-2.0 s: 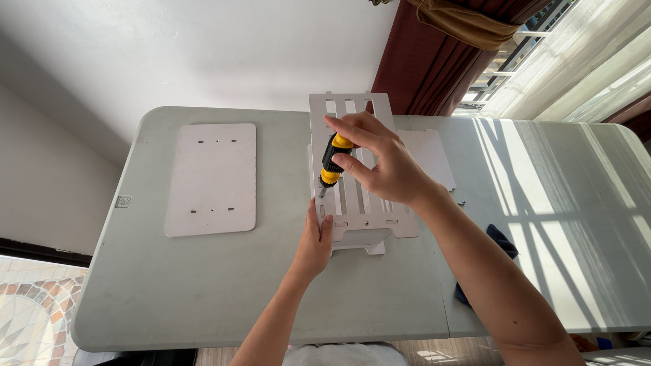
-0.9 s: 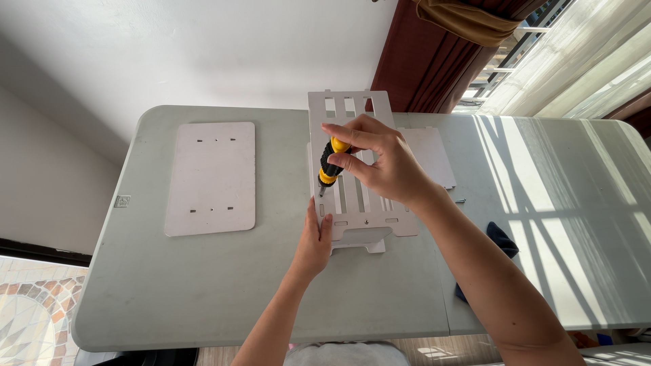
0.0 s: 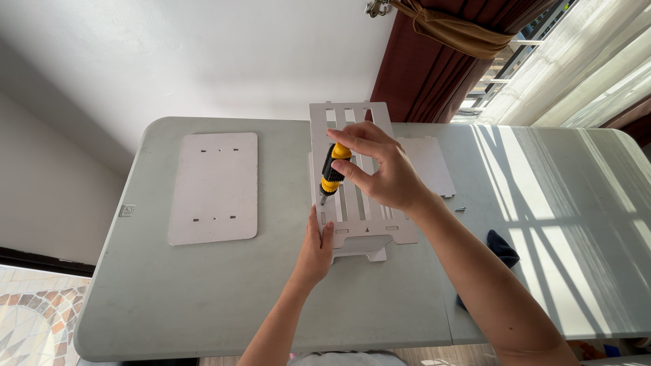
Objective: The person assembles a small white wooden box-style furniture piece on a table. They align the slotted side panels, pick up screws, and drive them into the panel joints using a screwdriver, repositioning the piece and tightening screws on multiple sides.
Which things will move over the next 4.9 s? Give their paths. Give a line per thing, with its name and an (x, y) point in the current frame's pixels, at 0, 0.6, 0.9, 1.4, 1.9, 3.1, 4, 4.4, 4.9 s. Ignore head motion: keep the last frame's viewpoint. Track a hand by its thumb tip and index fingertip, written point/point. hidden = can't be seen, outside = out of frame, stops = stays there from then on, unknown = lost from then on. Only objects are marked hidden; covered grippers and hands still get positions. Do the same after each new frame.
yellow and black screwdriver: (333, 175) (332, 172) (328, 173) (334, 173) (335, 173) (334, 173) (333, 166) (340, 162) (335, 169)
right hand: (335, 166)/(327, 134) (333, 166)/(324, 133) (335, 170)/(322, 138) (340, 170)/(329, 139) (327, 169)/(333, 135) (329, 171)/(331, 131) (333, 160)/(341, 118) (333, 155)/(340, 117) (331, 166)/(331, 128)

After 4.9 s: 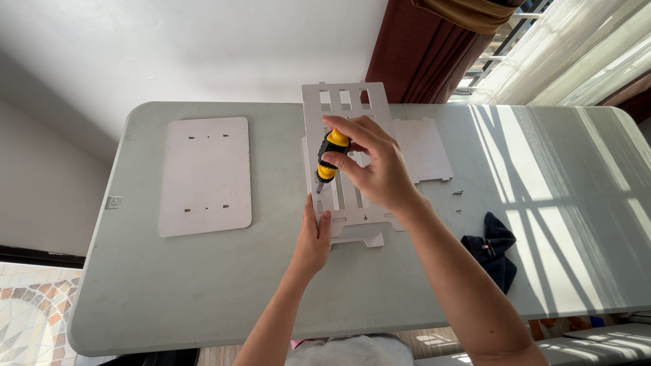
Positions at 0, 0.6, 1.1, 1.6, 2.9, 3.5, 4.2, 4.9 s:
yellow and black screwdriver: (330, 162) (333, 158) (335, 159) (340, 162) (438, 178) (441, 198) (429, 205) (444, 210)
left hand: (325, 211)/(312, 192) (325, 213)/(312, 193) (325, 213)/(311, 194) (324, 213)/(311, 195) (295, 213)/(304, 202) (364, 203)/(369, 192) (366, 207)/(367, 195) (294, 203)/(294, 195)
right hand: (324, 159)/(323, 118) (328, 154)/(329, 113) (326, 165)/(329, 123) (321, 161)/(337, 123) (454, 217)/(434, 204) (424, 230)/(432, 218) (420, 232)/(427, 214) (422, 193)/(422, 187)

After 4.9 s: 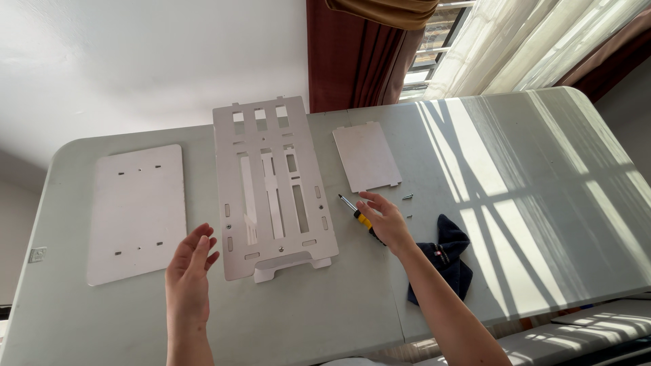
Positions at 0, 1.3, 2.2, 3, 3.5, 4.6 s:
white slotted wooden shelf assembly: (272, 187) (276, 190) (270, 177) (273, 176) (272, 175) (250, 182)
left hand: (204, 237)/(209, 227) (239, 222)/(243, 221) (240, 242)/(234, 228) (251, 240)/(245, 223) (252, 241)/(242, 228) (247, 239)/(253, 227)
right hand: (358, 203)/(361, 196) (319, 210)/(318, 202) (319, 231)/(319, 213) (320, 227)/(320, 219) (325, 227)/(331, 210) (264, 254)/(301, 198)

